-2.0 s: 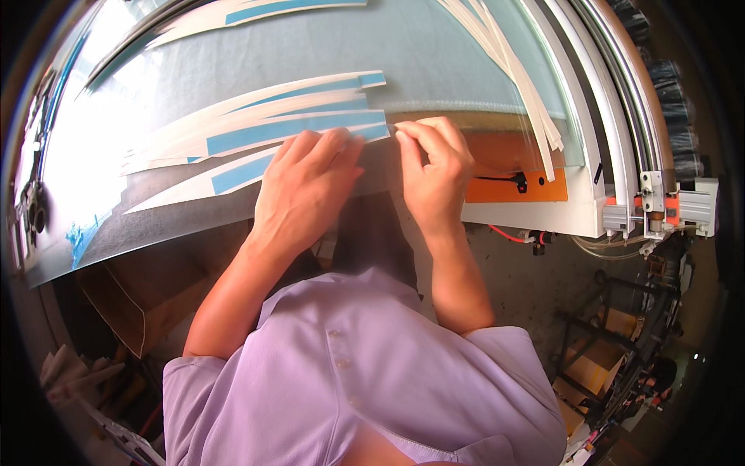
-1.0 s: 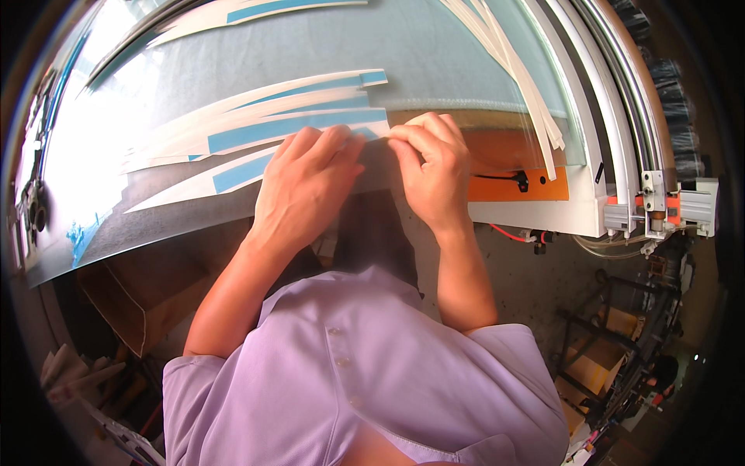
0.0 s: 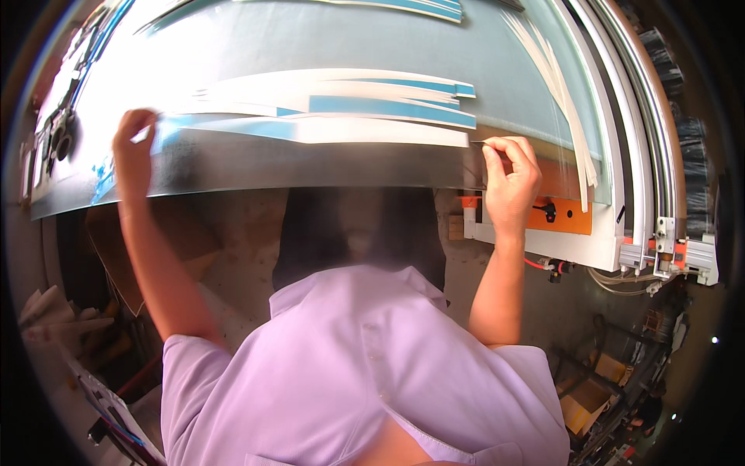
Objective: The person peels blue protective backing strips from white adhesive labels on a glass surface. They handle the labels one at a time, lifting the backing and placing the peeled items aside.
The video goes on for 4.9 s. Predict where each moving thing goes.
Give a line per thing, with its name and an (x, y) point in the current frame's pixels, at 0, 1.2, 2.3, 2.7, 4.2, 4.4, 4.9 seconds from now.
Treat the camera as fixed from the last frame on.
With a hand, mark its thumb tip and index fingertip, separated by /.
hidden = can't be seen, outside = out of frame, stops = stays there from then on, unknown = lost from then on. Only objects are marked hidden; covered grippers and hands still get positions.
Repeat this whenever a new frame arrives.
small razor blade: (477, 143) (472, 121) (471, 131) (460, 128) (447, 153) (451, 148) hidden
white tapered label: (338, 105) (338, 122) (334, 126) (335, 126) (317, 121) (321, 129) (321, 129)
white tapered label: hidden (320, 105) (320, 105) (320, 105) (320, 105) (320, 105) (331, 116)
blue backing strip: (390, 108) (373, 115) (375, 119) (379, 120) (105, 173) hidden hidden
blue backing strip: hidden (376, 101) (376, 101) (376, 101) (376, 101) (376, 101) (355, 112)
left hand: (147, 127)/(146, 123) (440, 167)/(448, 128) (433, 171)/(446, 135) (436, 173)/(447, 136) (99, 172)/(91, 151) (345, 133)/(355, 93) (423, 168)/(432, 135)
right hand: (486, 147)/(487, 144) (478, 128)/(479, 125) (481, 137)/(482, 131) (468, 135)/(471, 130) (460, 156)/(459, 154) (464, 153)/(465, 150) (456, 141)/(458, 138)

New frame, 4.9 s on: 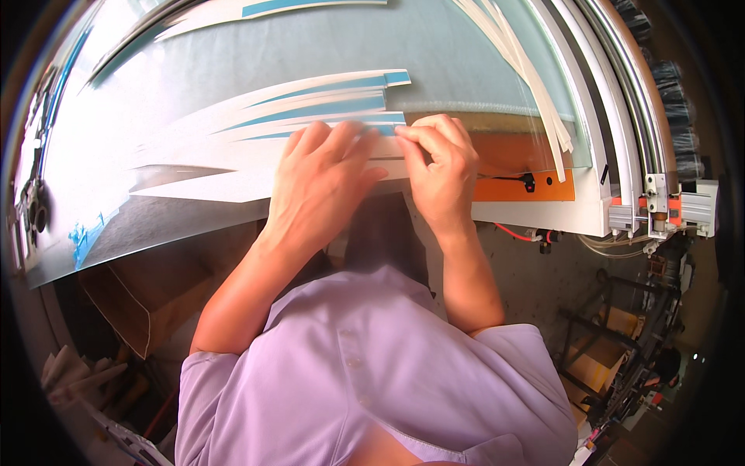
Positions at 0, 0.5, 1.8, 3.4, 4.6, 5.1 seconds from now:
small razor blade: hidden hidden (408, 131) hidden (454, 107) (454, 107)
white tapered label: (250, 186) (250, 186) (250, 186) (250, 186) (529, 27) hidden
white tapered label: (268, 137) (265, 151) (268, 140) hidden (258, 157) (258, 157)
blue backing strip: (279, 135) (376, 131) (122, 183) hidden hidden hidden
blue backing strip: hidden hidden hidden (115, 198) (89, 240) (83, 232)
left hand: (370, 173)/(373, 137) (370, 170)/(375, 135) (96, 175)/(96, 173) (84, 220)/(83, 213) (87, 245)/(90, 255) (100, 218)/(97, 220)
right hand: (402, 137)/(404, 133) (405, 135)/(405, 130) (419, 135)/(419, 130) (365, 133)/(359, 113) (565, 83)/(562, 66) (393, 159)/(395, 137)

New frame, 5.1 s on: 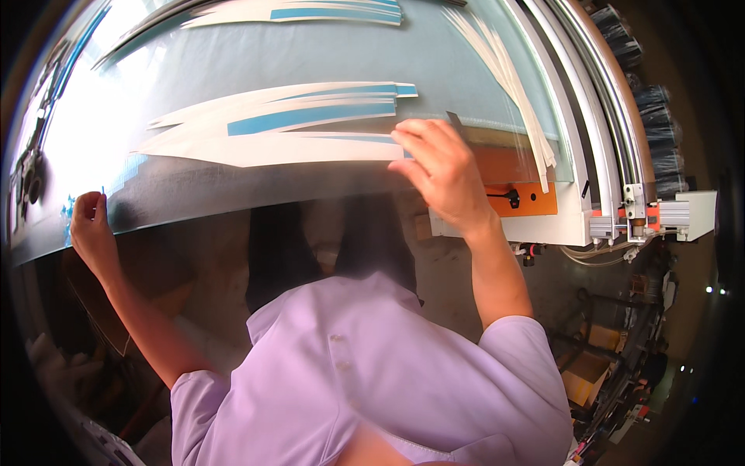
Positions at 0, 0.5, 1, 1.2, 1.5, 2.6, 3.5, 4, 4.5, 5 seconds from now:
small razor blade: (454, 120) (454, 120) (454, 120) (454, 120) (454, 120) (427, 150) (406, 158) (413, 154) (420, 153) (441, 151)
white tapered label: (268, 149) (271, 156) (464, 90) (542, 70) (523, 99) hidden hidden hidden hidden hidden
white tapered label: hidden hidden (283, 178) (283, 178) (283, 178) (268, 174) (274, 175) (275, 173) (266, 164) (275, 166)
blue backing strip: hidden hidden (328, 178) (328, 178) (328, 178) (328, 178) (328, 178) (279, 172) (262, 164) (69, 217)
left hand: (98, 196)/(95, 198) (56, 215)/(64, 209) (53, 259)/(55, 258) (46, 273)/(47, 261) (68, 206)/(75, 195) (374, 200)/(392, 164) (378, 200)/(395, 162) (385, 166)/(394, 152) (358, 146)/(361, 139) (56, 222)/(48, 208)
right hand: (398, 162)/(403, 141) (410, 173)/(412, 171) (487, 107)/(491, 95) (582, 130)/(583, 124) (549, 151)/(550, 149) (432, 163)/(436, 145) (414, 159)/(416, 153) (420, 160)/(417, 148) (424, 159)/(421, 149) (444, 157)/(445, 142)

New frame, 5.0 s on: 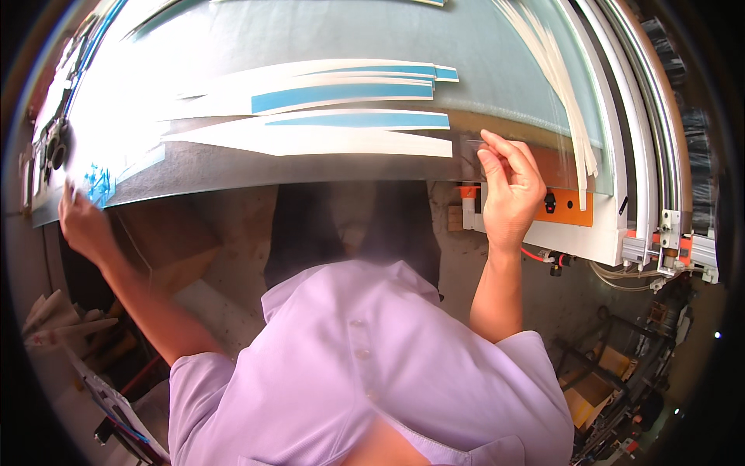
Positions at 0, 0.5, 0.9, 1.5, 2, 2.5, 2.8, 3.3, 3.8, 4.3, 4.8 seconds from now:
small razor blade: (476, 143) (437, 126) (445, 124) hidden hidden (455, 128) (472, 132) (501, 139) (501, 139) (501, 139) (497, 154)
white tapered label: (309, 142) (309, 142) (309, 142) (309, 142) (309, 142) (309, 142) (309, 142) (274, 161) (357, 37) (560, 75) hidden
white tapered label: (320, 120) (306, 122) (305, 126) (303, 126) (303, 124) (319, 121) (318, 121) (302, 135) (367, 16) (560, 71) hidden
white tapered label: (297, 98) (297, 98) (297, 98) (297, 98) (297, 98) (297, 98) (297, 98) (297, 98) (297, 98) (297, 98) (281, 106)
blue backing strip: (361, 119) (361, 119) (361, 119) (316, 125) (321, 123) (149, 141) hidden hidden hidden hidden hidden
blue backing strip: (342, 91) (342, 91) (342, 91) (342, 91) (342, 91) (342, 91) (342, 91) (342, 91) (342, 91) (342, 91) (293, 104)
left hand: (76, 192)/(68, 179) (403, 149)/(418, 123) (405, 149)/(419, 125) (425, 119)/(431, 117) (431, 123)/(428, 124) (118, 137)/(118, 130) (69, 235)/(65, 232) (192, 223)/(189, 218) (296, 218)/(305, 214) (332, 226)/(344, 220) (371, 150)/(377, 106)
right hand: (480, 149)/(482, 134) (444, 129)/(446, 125) (451, 128)/(452, 124) (456, 133)/(453, 123) (462, 131)/(461, 127) (468, 132)/(468, 126) (494, 124)/(495, 116) (392, 181)/(389, 159) (534, 134)/(532, 115) (572, 135)/(580, 121) (503, 158)/(515, 159)

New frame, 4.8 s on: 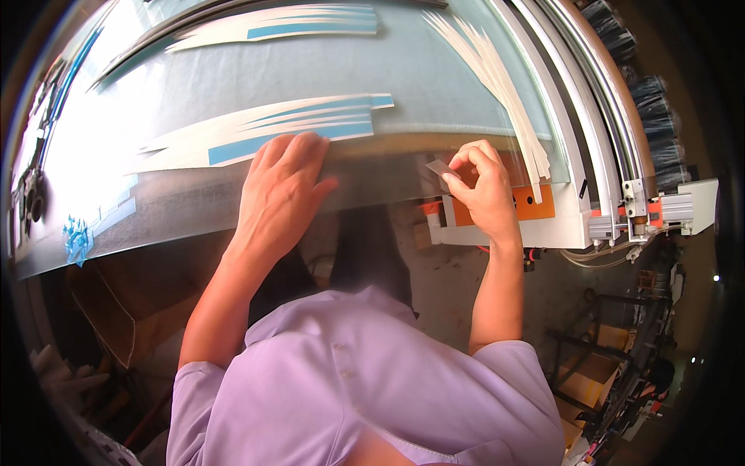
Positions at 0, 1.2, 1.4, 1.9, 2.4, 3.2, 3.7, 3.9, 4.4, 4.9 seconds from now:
small razor blade: (440, 169) (398, 144) (390, 151) (393, 154) (373, 149) (343, 179) (563, 117) (529, 123) (407, 154) (404, 166)
white tapered label: (239, 150) (250, 181) (250, 179) (269, 173) (256, 173) (238, 188) (521, 67) (512, 87) (517, 109) (517, 109)
white tapered label: hidden hidden hidden hidden hidden hidden (279, 199) (266, 196) (267, 185) (265, 188)
blue backing strip: (247, 148) (262, 176) (259, 176) (248, 159) hidden hidden hidden hidden hidden hidden
left hand: (323, 183)/(323, 141) (357, 206)/(364, 164) (357, 169)/(365, 152) (194, 142)/(194, 137) (53, 275)/(46, 270) (232, 235)/(235, 221) (281, 229)/(286, 200) (290, 228)/(301, 200) (363, 221)/(375, 171) (362, 218)/(375, 173)
right hand: (451, 171)/(462, 170) (406, 157)/(404, 146) (403, 161)/(398, 150) (410, 160)/(405, 151) (410, 144)/(400, 136) (364, 191)/(366, 189) (557, 129)/(558, 118) (534, 136)/(537, 124) (417, 162)/(419, 154) (411, 172)/(415, 166)

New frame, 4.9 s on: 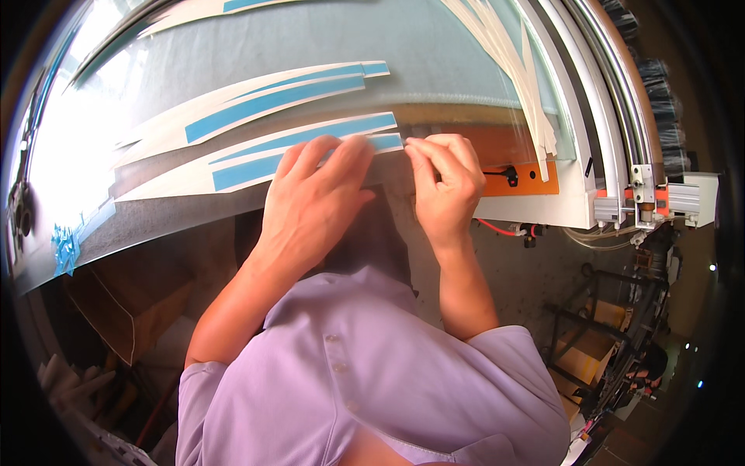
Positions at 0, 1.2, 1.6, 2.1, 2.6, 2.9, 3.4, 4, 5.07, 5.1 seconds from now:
small razor blade: (403, 142) (433, 129) hidden hidden hidden (404, 174) (408, 149) (411, 124) stops
white tapered label: (250, 171) (253, 163) (245, 162) (233, 164) (234, 166) (236, 170) (531, 73) hidden hidden hidden
white tapered label: (262, 146) (262, 146) (262, 146) (262, 146) (252, 160) (263, 163) (258, 149) stops
white tapered label: hidden hidden hidden hidden hidden (251, 188) (270, 189) (254, 175) stops
blue backing strip: (256, 170) (183, 168) (195, 167) (114, 185) hidden hidden hidden hidden hidden hidden
left hand: (357, 199)/(370, 150) (79, 192)/(80, 186) (86, 221)/(81, 204) (86, 183)/(89, 184) (56, 282)/(49, 280) (101, 282)/(85, 279) (173, 234)/(166, 219) (347, 203)/(360, 143) (351, 198)/(366, 144) (351, 198)/(366, 144)
right hand: (410, 148)/(414, 141) (449, 131)/(446, 124) (355, 156)/(347, 134) (358, 170)/(352, 139) (374, 176)/(372, 170) (370, 168)/(384, 172) (549, 109)/(549, 99) (422, 132)/(424, 124) (419, 142)/(420, 133) (422, 140)/(423, 131)

